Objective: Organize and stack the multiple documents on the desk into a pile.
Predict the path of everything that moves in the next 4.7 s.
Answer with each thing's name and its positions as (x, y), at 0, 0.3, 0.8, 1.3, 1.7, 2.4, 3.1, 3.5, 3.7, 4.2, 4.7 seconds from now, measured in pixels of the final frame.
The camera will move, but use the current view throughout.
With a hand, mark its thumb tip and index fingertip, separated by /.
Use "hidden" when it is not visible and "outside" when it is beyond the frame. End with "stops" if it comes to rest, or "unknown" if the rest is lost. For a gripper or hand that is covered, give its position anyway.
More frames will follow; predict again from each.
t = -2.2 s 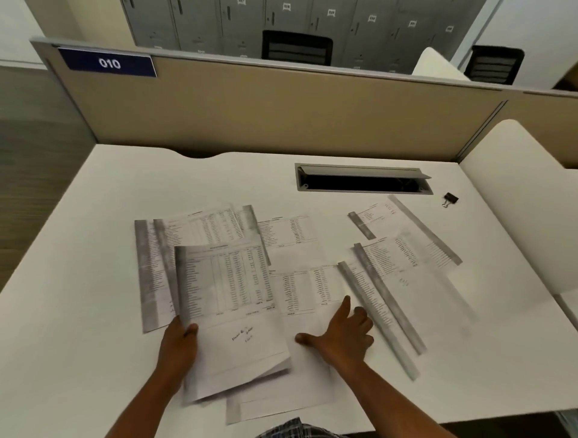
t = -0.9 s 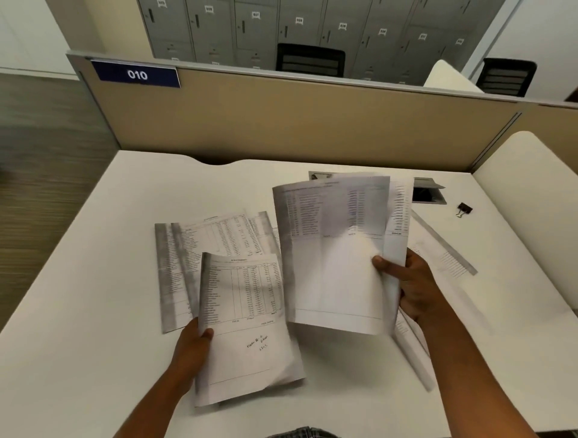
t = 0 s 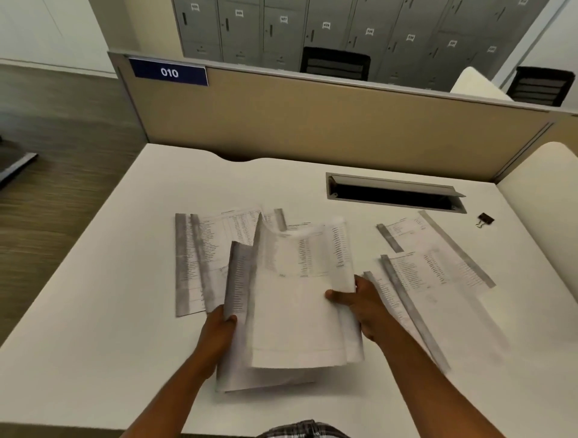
stack of printed papers: (237, 334) (279, 327) (285, 327) (288, 312) (306, 261) (307, 258) (311, 258) (312, 261) (308, 261) (311, 267) (301, 253)
printed table sheets: (303, 296) (284, 320) (285, 327) (288, 312) hidden hidden hidden hidden hidden hidden hidden
left hand: (234, 313)/(237, 307) (226, 298)/(242, 306) (246, 318)/(238, 309) (254, 308)/(246, 289) (263, 272)/(250, 255) (267, 260)/(255, 235) (273, 259)/(267, 239) (275, 262)/(266, 240) (270, 264)/(254, 242) (275, 280)/(254, 259) (249, 271)/(242, 257)
right hand: (325, 295)/(332, 282) (306, 312)/(325, 297) (327, 312)/(327, 293) (309, 294)/(316, 288) (330, 276)/(345, 251) (333, 261)/(349, 243) (351, 243)/(360, 215) (350, 247)/(371, 213) (338, 260)/(345, 243) (340, 275)/(338, 271) (358, 270)/(364, 252)

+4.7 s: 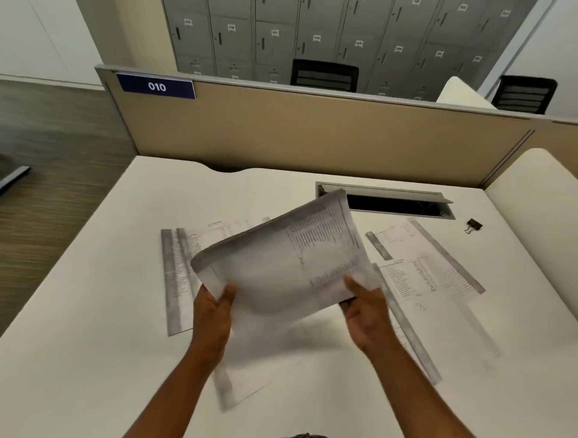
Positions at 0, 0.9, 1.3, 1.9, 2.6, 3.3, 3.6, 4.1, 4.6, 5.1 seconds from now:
stack of printed papers: (284, 264) (292, 291) (287, 296) (307, 278) (299, 279) (313, 298) (319, 311) (319, 315) (319, 315) (331, 321)
printed sheets with handwritten notes: (183, 275) (183, 275) (183, 275) (183, 275) (183, 275) (183, 275) (218, 265) (216, 265) (192, 235) (261, 266)
left hand: (232, 283)/(226, 270) (240, 300)/(224, 277) (233, 289)/(225, 273) (259, 281)/(231, 253) (258, 283)/(253, 266) (233, 295)/(216, 288) (216, 299)/(166, 299) (199, 302)/(170, 295) (181, 277)/(169, 271) (232, 302)/(229, 286)
right hand: (342, 279)/(349, 261) (332, 296)/(340, 280) (340, 288)/(356, 275) (332, 267)/(339, 258) (322, 288)/(327, 278) (333, 315)/(338, 302) (339, 328)/(345, 315) (338, 332)/(344, 321) (337, 330)/(343, 319) (326, 319)/(330, 305)

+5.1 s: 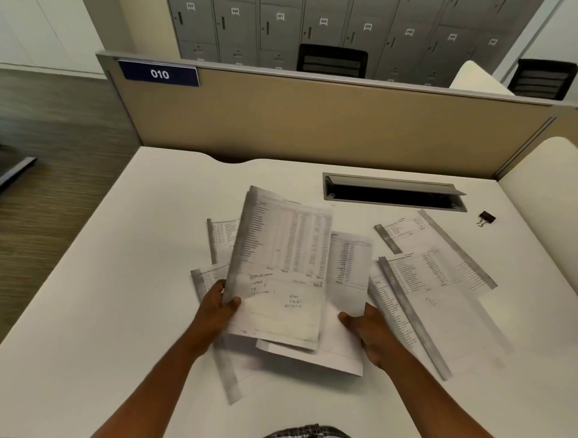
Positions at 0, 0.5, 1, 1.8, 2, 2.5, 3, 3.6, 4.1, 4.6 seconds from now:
stack of printed papers: (341, 316) (297, 283) (316, 245) (313, 263) (305, 256) (304, 257) (298, 280) (299, 279) (299, 274) (293, 271)
printed sheets with handwritten notes: (280, 269) (302, 281) hidden hidden hidden hidden hidden hidden hidden hidden
left hand: (242, 296)/(238, 280) (259, 293)/(257, 275) (267, 276)/(258, 247) (258, 278)/(251, 269) (246, 272)/(242, 259) (247, 264)/(234, 246) (243, 279)/(237, 264) (249, 282)/(241, 262) (249, 280)/(235, 262) (247, 281)/(233, 266)
right hand: (336, 314)/(341, 300) (334, 293)/(322, 289) (334, 276)/(347, 254) (338, 275)/(349, 257) (341, 284)/(347, 261) (350, 270)/(361, 251) (342, 286)/(353, 270) (354, 274)/(366, 240) (345, 284)/(350, 272) (340, 287)/(373, 277)

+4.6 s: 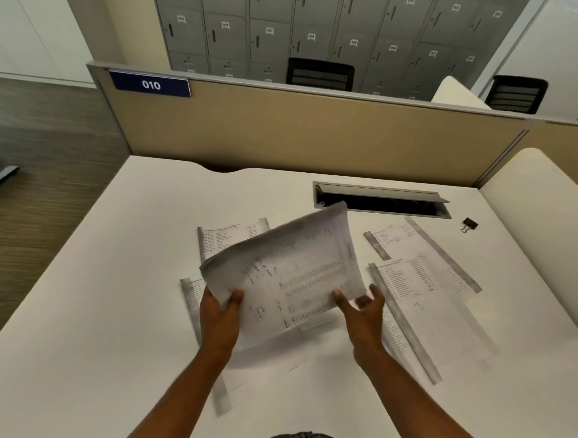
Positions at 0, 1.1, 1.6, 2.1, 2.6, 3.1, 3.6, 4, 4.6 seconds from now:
stack of printed papers: (284, 278) (302, 276) (304, 274) (304, 269) (304, 274) (275, 303) (214, 339) stops
printed sheet with gray margin: (253, 361) (253, 361) (253, 361) (253, 361) (253, 361) (253, 361) (259, 324) (247, 310) (248, 317)
left hand: (238, 288)/(225, 274) (254, 269)/(254, 255) (263, 276)/(253, 254) (263, 273)/(259, 263) (262, 293)/(259, 284) (238, 317)/(237, 296) (170, 360)/(175, 339) (171, 357)/(175, 337) (169, 353)/(171, 333)
right hand: (331, 293)/(362, 282) (327, 267)/(365, 236) (342, 257)/(347, 231) (327, 287)/(327, 284) (329, 300)/(328, 295) (305, 313)/(306, 296) (274, 312)/(304, 284) (263, 317)/(291, 293) (270, 312)/(294, 290)

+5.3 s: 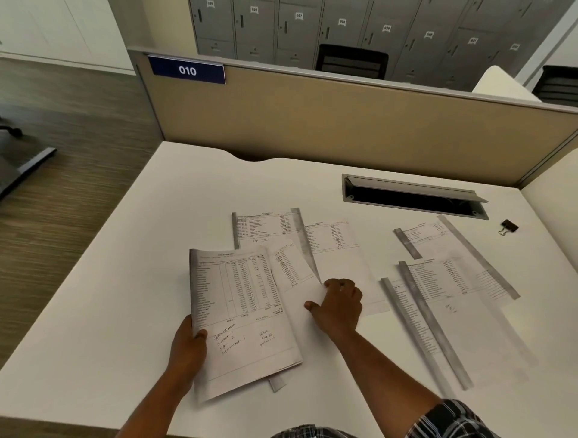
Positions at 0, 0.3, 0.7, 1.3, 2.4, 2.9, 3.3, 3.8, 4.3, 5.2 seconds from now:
stack of printed papers: (242, 320) (237, 320) (237, 317) (240, 320) (242, 320) (242, 321) (245, 318) (277, 312) (258, 350) (254, 350)
printed sheet with gray margin: (303, 312) (315, 321) (322, 328) (313, 324) (308, 335) (316, 339) (342, 323) (364, 307) (331, 349) (330, 348)
printed sheets with two gray margins: (270, 231) (270, 231) (270, 231) (287, 232) (281, 235) (297, 239) (345, 234) (365, 231) (306, 265) (295, 263)
faint printed sheet: (343, 260) (343, 260) (343, 260) (335, 251) hidden hidden hidden hidden hidden hidden
left hand: (201, 333)/(202, 316) (199, 331)/(201, 314) (199, 331)/(202, 313) (200, 331)/(203, 314) (202, 331)/(204, 314) (201, 333)/(203, 315) (204, 330)/(207, 313) (241, 315)/(245, 302) (258, 289)/(264, 297) (256, 291)/(257, 295)
right hand: (306, 302)/(328, 284) (331, 308)/(345, 281) (332, 310)/(379, 288) (314, 289)/(357, 271) (296, 300)/(319, 285) (309, 304)/(324, 298) (358, 299)/(360, 296) (367, 296)/(368, 291) (336, 322)/(343, 314) (351, 312)/(350, 311)

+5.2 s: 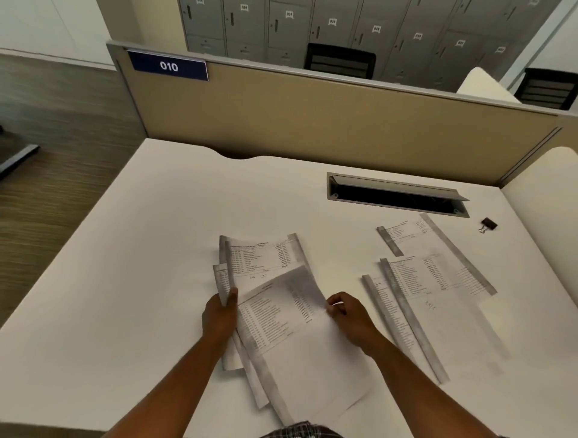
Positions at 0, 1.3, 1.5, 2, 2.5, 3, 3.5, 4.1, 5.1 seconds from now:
stack of printed papers: (232, 348) (289, 297) (297, 268) (304, 260) (308, 258) (300, 270) (306, 265) (290, 270) (299, 284)
printed sheet with gray margin: (303, 343) (291, 292) (297, 268) hidden hidden hidden hidden hidden hidden
left hand: (235, 289)/(236, 293) (250, 288)/(251, 270) (255, 258)/(260, 251) (261, 244)/(261, 236) (269, 255)/(267, 244) (263, 261)/(257, 248) (270, 266)/(255, 244) (230, 274)/(223, 261) (245, 286)/(240, 274)
right hand: (330, 308)/(329, 308) (307, 270)/(318, 262) (318, 258)/(324, 247) (329, 260)/(341, 243) (332, 267)/(345, 249) (319, 278)/(333, 257) (326, 270)/(331, 266) (352, 277)/(358, 257) (346, 287)/(370, 261)

